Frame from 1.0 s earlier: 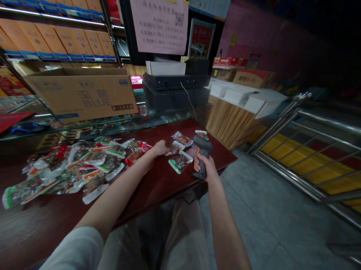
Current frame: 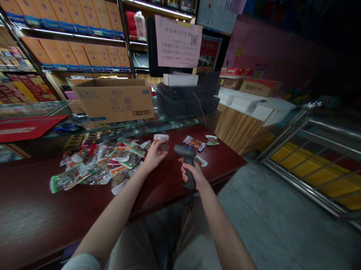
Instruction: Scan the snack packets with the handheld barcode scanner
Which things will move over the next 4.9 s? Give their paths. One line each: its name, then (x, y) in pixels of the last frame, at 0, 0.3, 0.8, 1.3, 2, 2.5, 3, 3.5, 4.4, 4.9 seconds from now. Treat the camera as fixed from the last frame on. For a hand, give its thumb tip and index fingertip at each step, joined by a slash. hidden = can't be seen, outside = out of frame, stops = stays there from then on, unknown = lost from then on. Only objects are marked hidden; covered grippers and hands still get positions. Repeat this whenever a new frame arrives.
handheld barcode scanner: (187, 160) (183, 161) (197, 159) (214, 153) (216, 154) (216, 154) (194, 160) (189, 163) (187, 163) (213, 151)
small clear snack packet with white ends: (161, 143) (160, 142) (155, 146) (149, 149) (149, 149) hidden hidden hidden hidden hidden
long brown snack packet: (194, 143) (194, 143) (194, 143) (194, 143) (189, 144) (169, 151) (164, 150) (162, 149) (160, 148) (145, 143)
left hand: (166, 151)/(166, 141) (164, 152)/(165, 140) (160, 151)/(160, 143) (178, 146)/(177, 139) (188, 145)/(185, 140) (166, 150)/(161, 147) (160, 147)/(152, 151) (157, 146)/(149, 150) (157, 145)/(150, 152) (145, 151)/(147, 147)
right hand: (181, 164)/(180, 161) (176, 165)/(177, 163) (189, 162)/(190, 158) (209, 153)/(210, 155) (212, 154)/(210, 153) (211, 156)/(210, 155) (188, 164)/(187, 161) (183, 167)/(183, 164) (180, 167)/(181, 164) (206, 154)/(207, 153)

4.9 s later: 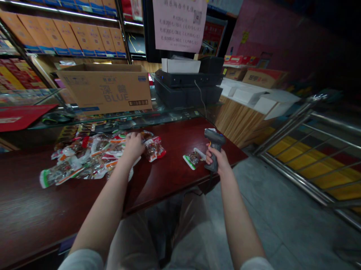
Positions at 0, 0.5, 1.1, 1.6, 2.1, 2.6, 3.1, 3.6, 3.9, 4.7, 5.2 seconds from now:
handheld barcode scanner: (214, 146) (217, 147) (188, 150) (179, 150) (211, 145) (224, 146) (224, 146) (220, 145) (191, 153) (189, 152) (195, 149)
green-edged snack packet: (194, 158) (199, 157) (160, 135) (153, 140) (137, 138) hidden hidden hidden hidden hidden hidden
small green-edged snack packet: (211, 130) (211, 130) (211, 130) (211, 130) (211, 130) (211, 130) (206, 138) (186, 140) (167, 136) (161, 134) (120, 143)
left hand: (141, 144)/(144, 140) (192, 162)/(188, 153) (161, 135)/(160, 135) (158, 138)/(161, 136) (141, 140)/(136, 137) (203, 139)/(203, 131) (204, 143)/(201, 141) (183, 146)/(184, 144) (170, 145)/(168, 136) (161, 143)/(161, 130) (127, 144)/(122, 136)
right hand: (207, 148)/(208, 147) (211, 148)/(209, 147) (184, 158)/(184, 155) (176, 159)/(177, 157) (204, 147)/(203, 145) (221, 146)/(218, 144) (222, 145)/(219, 146) (215, 146)/(212, 145) (185, 158)/(185, 154) (182, 156)/(184, 151) (189, 151)/(189, 149)

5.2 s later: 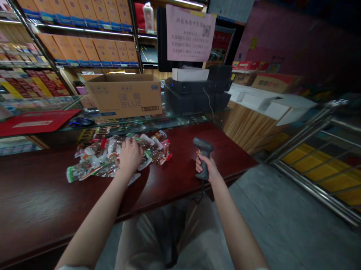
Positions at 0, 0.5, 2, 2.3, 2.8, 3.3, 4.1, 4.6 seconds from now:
handheld barcode scanner: (204, 154) (185, 152) (150, 152) (153, 154) (159, 158) (162, 158) (134, 148) (135, 149)
small green-edged snack packet: (134, 146) hidden hidden hidden hidden hidden (149, 156) (153, 155)
red snack packet: (163, 152) (163, 152) (183, 136) (181, 138) (184, 138) (183, 137) (201, 136) (198, 134)
left hand: (140, 147)/(135, 139) (152, 151)/(154, 144) (154, 148)/(157, 155) (158, 150)/(159, 160) (164, 153)/(167, 157) (168, 153)/(168, 161) (141, 142)/(141, 151) (141, 142)/(143, 151)
right hand: (198, 155)/(198, 153) (181, 158)/(188, 154) (181, 144)/(186, 134) (183, 140)/(183, 135) (187, 135)/(184, 134) (184, 135)/(181, 133) (196, 139)/(199, 132) (160, 155)/(165, 151)

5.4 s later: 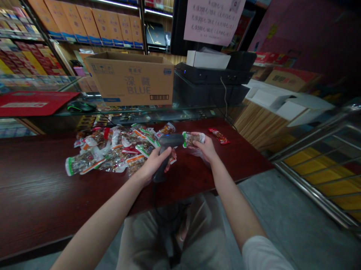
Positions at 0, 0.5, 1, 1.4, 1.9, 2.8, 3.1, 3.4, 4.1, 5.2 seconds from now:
handheld barcode scanner: (165, 152) (165, 152) (145, 142) (145, 143) (156, 147) (169, 152) (170, 151) (175, 150) (158, 141) (167, 142)
small clear snack packet with white ends: hidden hidden (167, 151) (167, 152) (194, 140) (191, 141) (192, 140) (194, 141) (215, 135) (217, 135)
green-edged snack packet: hidden hidden (181, 152) (181, 152) (181, 152) (181, 152) (181, 152) (181, 152) (181, 152) (194, 131)
small green-edged snack packet: (193, 140) (195, 138) (218, 134) (222, 139) stops
left hand: (174, 146)/(173, 154) (174, 146)/(172, 153) (152, 134)/(155, 144) (152, 134)/(153, 143) (164, 142)/(164, 149) (178, 146)/(174, 154) (177, 144)/(176, 151) (185, 144)/(180, 151) (164, 130)/(167, 142) (176, 135)/(174, 145)
right hand: (191, 142)/(191, 134) (194, 140)/(195, 132) (220, 134)/(226, 127) (170, 157)/(175, 154) (196, 138)/(200, 136) (197, 134)/(196, 134) (197, 136)/(196, 135) (198, 135)/(196, 134) (221, 132)/(221, 127) (195, 134)/(197, 128)

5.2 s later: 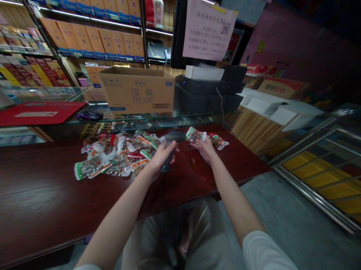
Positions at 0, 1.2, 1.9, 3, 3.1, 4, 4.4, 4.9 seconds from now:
handheld barcode scanner: (170, 146) (157, 142) (149, 142) (168, 146) (169, 147) (175, 150) (175, 149) (165, 145)
long brown snack packet: (173, 137) (173, 137) (169, 139) (196, 139) (195, 137) (192, 142) (192, 142) (196, 140)
green-edged snack packet: (196, 136) (211, 140) (206, 143) (206, 143) (206, 143) (206, 143) (206, 143) hidden
left hand: (178, 139)/(177, 149) (163, 132)/(164, 143) (155, 130)/(157, 140) (173, 139)/(175, 150) (174, 140)/(176, 150) (182, 141)/(181, 150) (182, 142)/(181, 149) (171, 136)/(174, 146)
right hand: (195, 139)/(197, 133) (216, 139)/(218, 131) (176, 138)/(180, 136) (198, 139)/(200, 140) (198, 138)/(199, 140) (190, 145)/(189, 142) (190, 145)/(189, 141) (198, 141)/(200, 142)

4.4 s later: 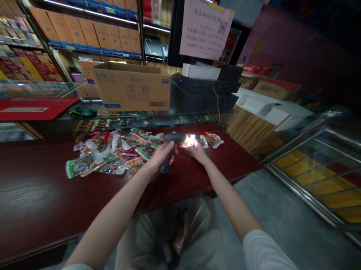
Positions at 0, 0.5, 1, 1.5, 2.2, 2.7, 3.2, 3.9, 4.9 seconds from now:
handheld barcode scanner: (170, 147) (160, 143) (147, 142) (143, 144) (167, 149) (169, 150) (170, 151) (165, 147) (141, 143)
long brown snack packet: (187, 140) (191, 139) (200, 136) (202, 140) stops
green and white snack packet: (166, 141) (166, 141) (166, 141) (160, 140) (188, 133) (186, 135) (185, 136) (191, 133) (204, 138)
left hand: (177, 140)/(176, 148) (166, 134)/(169, 145) (155, 130)/(156, 137) (151, 130)/(152, 137) (174, 141)/(174, 147) (176, 143)/(175, 148) (178, 143)/(176, 150) (171, 138)/(171, 146) (147, 130)/(150, 139)
right hand: (185, 144)/(184, 140) (194, 140)/(195, 140) (205, 138)/(215, 133) (167, 144)/(171, 138) (188, 137)/(189, 132) (192, 130)/(188, 129) (189, 131)/(187, 128) (195, 131)/(196, 128) (164, 148)/(168, 143)

